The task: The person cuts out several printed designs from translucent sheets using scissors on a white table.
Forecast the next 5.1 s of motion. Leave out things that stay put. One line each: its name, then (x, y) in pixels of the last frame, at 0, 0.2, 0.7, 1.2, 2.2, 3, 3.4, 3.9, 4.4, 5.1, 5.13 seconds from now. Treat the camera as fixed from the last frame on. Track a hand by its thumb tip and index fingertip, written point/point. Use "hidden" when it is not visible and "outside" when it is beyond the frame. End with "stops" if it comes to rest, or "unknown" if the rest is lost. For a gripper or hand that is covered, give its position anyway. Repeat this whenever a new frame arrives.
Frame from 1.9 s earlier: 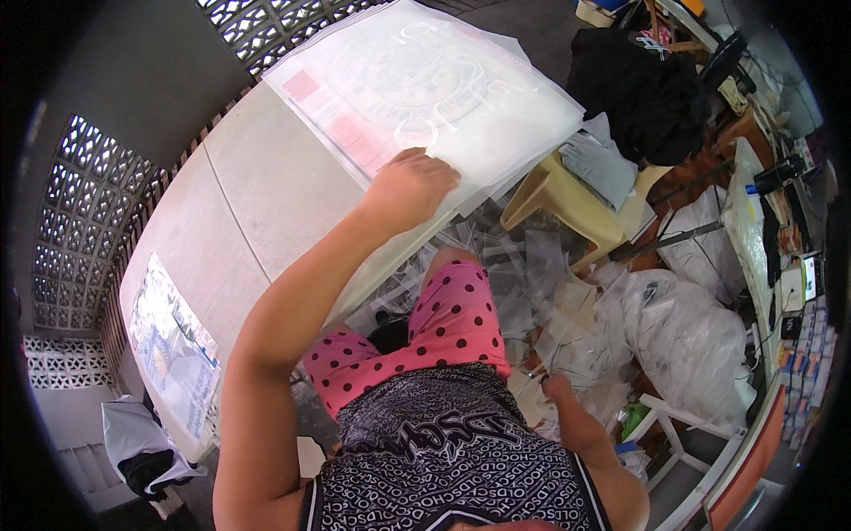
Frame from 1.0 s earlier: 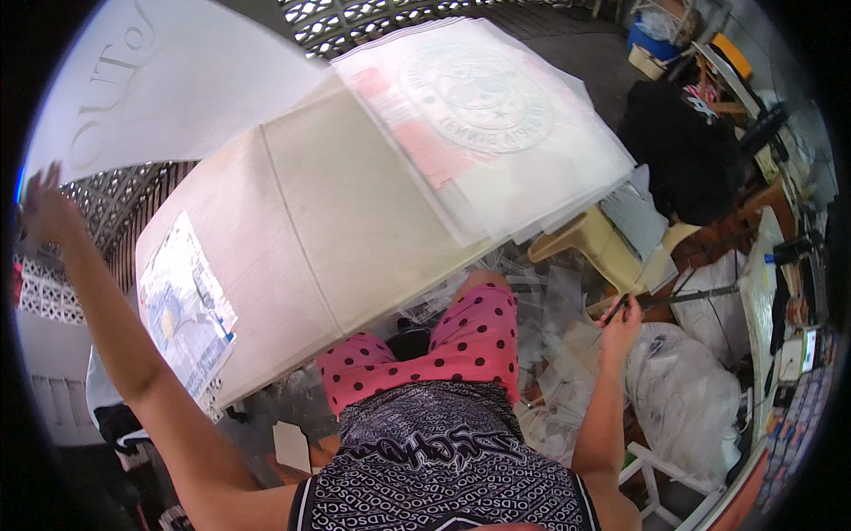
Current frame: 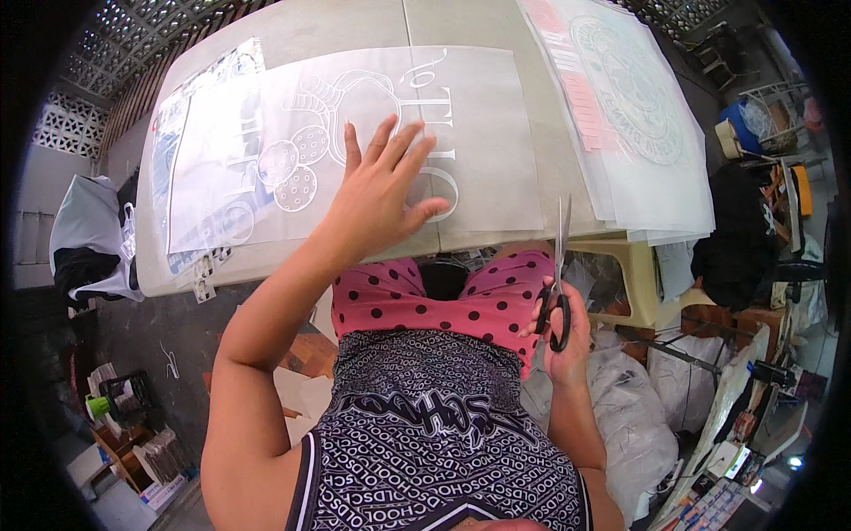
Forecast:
black-handled scissors: (557, 281) (557, 307) (488, 294) (479, 291) (480, 276) (493, 227) (496, 209) (498, 175) (514, 181) (552, 328) (560, 334)
translucent "Out of Office" printed sheet: (348, 146) (355, 154) (366, 159) (371, 162) (373, 175) (369, 180) (367, 183) (355, 195) (351, 197) (364, 156) (363, 157)
blank translucent offcut: hidden hidden hidden hidden hidden hidden hidden hidden (540, 172) (582, 307) (584, 323)
left hand: (440, 211)/(429, 147) (425, 255)/(441, 231) (442, 233)/(450, 225) (443, 235)/(453, 228) (452, 254)/(463, 238) (454, 294)/(469, 267) (452, 292)/(468, 281) (453, 320)/(463, 298) (440, 286)/(418, 223) (354, 177)/(358, 150) (353, 174)/(355, 148)
right hand: (551, 307)/(550, 277) (556, 341)/(540, 308) (479, 323)/(479, 294) (470, 312)/(470, 287) (471, 284)/(468, 275) (487, 238)/(478, 233) (491, 213)/(482, 212) (496, 175)/(483, 186) (510, 191)/(523, 174) (545, 329)/(562, 312) (551, 340)/(567, 326)

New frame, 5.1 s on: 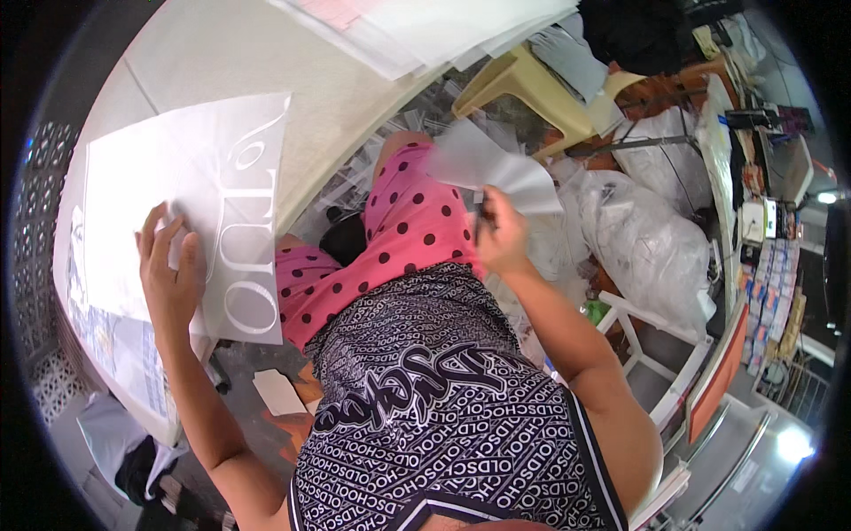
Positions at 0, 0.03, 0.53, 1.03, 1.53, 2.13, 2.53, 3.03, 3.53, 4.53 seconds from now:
black-handled scissors: (479, 210) (498, 207) (554, 159) (386, 238) (360, 267) (357, 264) (336, 246) (345, 248) (336, 227) (299, 151)
translucent "Out of Office" printed sheet: (183, 212) (183, 213) (162, 186) (167, 216) (177, 222) (178, 227) (177, 228) (180, 224) (185, 225) (178, 254)
blank translucent offcut: (495, 170) (514, 181) hidden hidden hidden hidden hidden hidden hidden hidden
left hand: (191, 234)/(179, 210) (188, 234)/(175, 212) (199, 226)/(189, 189) (281, 257)/(280, 236) (276, 235)/(276, 219) (277, 237)/(274, 218) (285, 240)/(280, 218) (291, 239)/(284, 217) (301, 254)/(290, 229) (312, 332)/(297, 302)
right hand: (472, 215)/(477, 188) (493, 219)/(500, 195) (541, 181)/(549, 162) (392, 272)/(380, 243) (365, 296)/(351, 265) (360, 296)/(351, 264) (332, 273)/(333, 248) (343, 275)/(339, 251) (331, 250)/(328, 231) (283, 156)/(293, 167)

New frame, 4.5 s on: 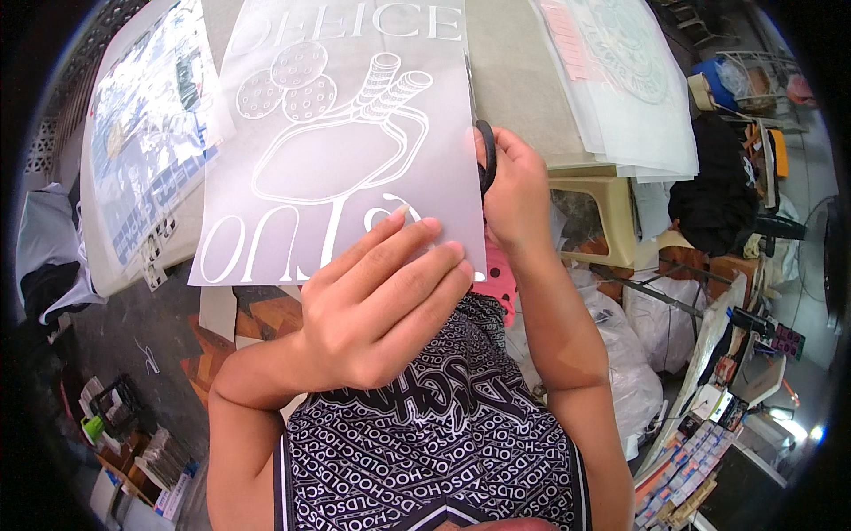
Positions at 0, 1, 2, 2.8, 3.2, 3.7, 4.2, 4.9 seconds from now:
black-handled scissors: (481, 135) (483, 91) (488, 86) (506, 43) (528, 227) (515, 256) (477, 273) (471, 256)
translucent "Out of Office" printed sheet: (343, 126) (346, 133) (346, 138) (345, 132) (322, 67) (339, 85) (338, 112) (341, 117)
left hand: (434, 296)/(453, 263) (438, 309)/(463, 295) (448, 327)/(469, 309) (391, 380)/(394, 361) (395, 157)/(385, 99) (419, 159)/(426, 121) (409, 185)/(426, 167) unknown
right hand: (472, 129)/(460, 141) (475, 83)/(460, 101) (474, 72)/(466, 90) (499, 31)/(492, 53) (527, 252)/(514, 226) (505, 285)/(496, 251) (471, 299)/(463, 267) (463, 273)/(458, 246)

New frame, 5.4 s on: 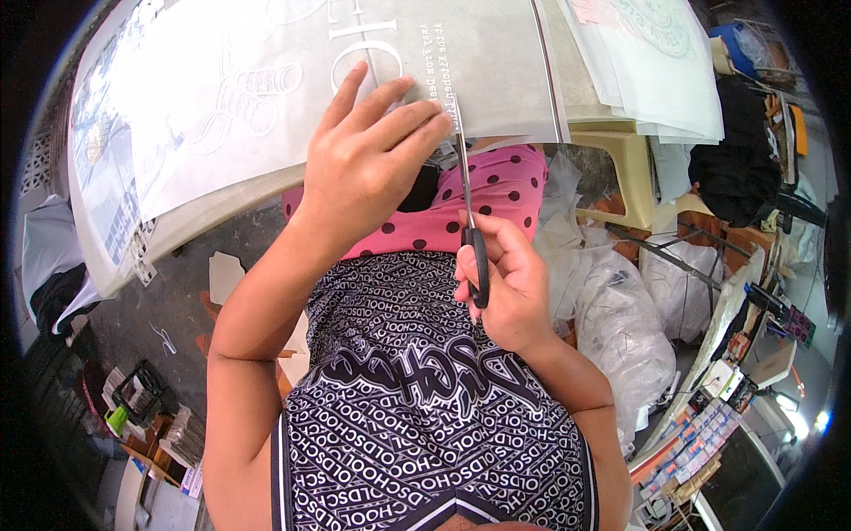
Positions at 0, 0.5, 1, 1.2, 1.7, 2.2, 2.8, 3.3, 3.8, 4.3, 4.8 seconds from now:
black-handled scissors: (471, 226) (467, 202) (477, 167) (480, 128) (482, 97) (482, 88) (474, 38) (500, 15) (503, 109) (609, 259) (557, 298)
translucent "Out of Office" printed sheet: (312, 82) (307, 89) (300, 102) (296, 107) (287, 118) (286, 121) (271, 116) (279, 86) (254, 90) (319, 27) (320, 29)
left hand: (422, 141)/(440, 121) (425, 161)/(445, 131) unknown
right hand: (461, 247)/(459, 221) (453, 215)/(449, 198) (466, 176)/(456, 161) (469, 140)/(457, 134) (473, 106)/(459, 113) (477, 93)/(463, 103) (470, 46)/(456, 58) (497, 9)/(472, 13) (531, 140)/(527, 89) (594, 265)/(610, 258) (554, 294)/(567, 291)

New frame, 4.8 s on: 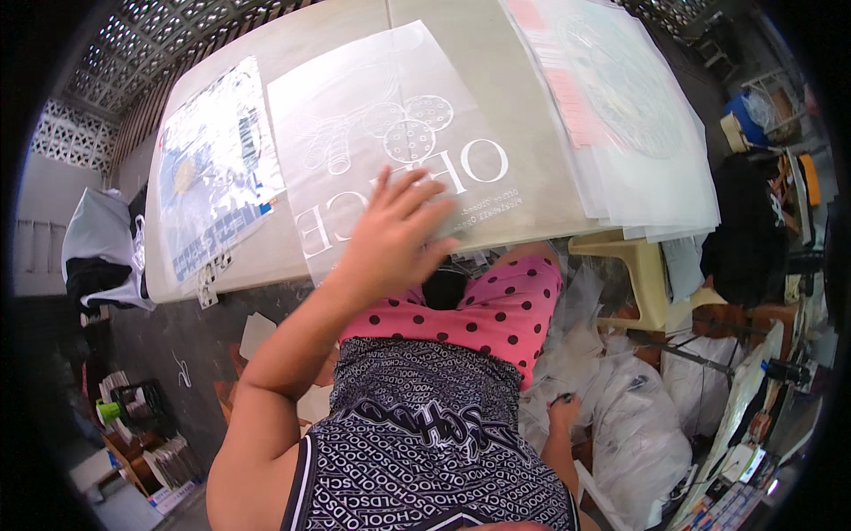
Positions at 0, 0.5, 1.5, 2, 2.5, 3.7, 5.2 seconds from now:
black-handled scissors: (564, 397) (555, 334) (539, 334) (530, 334) (525, 378) (667, 275) (483, 327)
translucent "Out of Office" printed sheet: (383, 149) (335, 112) (207, 146) stops
translucent "Sun's Out" printed sheet: (622, 106) (622, 106) (622, 106) (622, 106) (637, 123) (199, 45) (364, 198)
left hand: (447, 246)/(454, 201) (294, 117)/(301, 96) (156, 262)/(159, 249) (453, 187)/(470, 148) (624, 161)/(627, 154) (166, 190)/(172, 151) (433, 255)/(451, 236)
right hand: (561, 393)/(574, 390) (551, 334)/(559, 327) (534, 320)/(540, 314) (522, 332)/(531, 329) (514, 379)/(519, 380) (657, 275)/(665, 272) (473, 350)/(474, 321)

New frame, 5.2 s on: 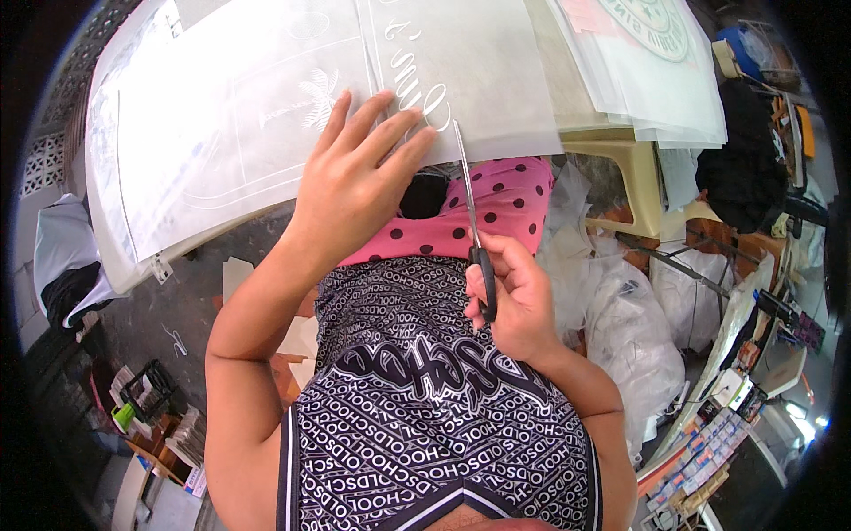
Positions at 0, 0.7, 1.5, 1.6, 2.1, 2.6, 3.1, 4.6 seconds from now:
black-handled scissors: (477, 243) (475, 215) (482, 146) (482, 141) (480, 96) (465, 49) (466, 26) (588, 229)
translucent "Sun's Out" printed sheet: (312, 106) (309, 114) (301, 127) (301, 127) (289, 135) (279, 121) (285, 119) (312, 61)
left hand: (407, 160)/(426, 134) (431, 191)/(452, 158) (425, 221)/(453, 192) (425, 223)/(452, 194) (430, 242)/(452, 219) (416, 222)/(432, 210) (393, 237)/(405, 222) (403, 155)/(417, 143)
right hand: (467, 272)/(466, 236) (462, 230)/(460, 210) (478, 152)/(464, 144) (479, 148)/(464, 140) (474, 96)/(462, 103) (453, 44)/(450, 62) (445, 21)/(442, 37) (569, 258)/(566, 219)

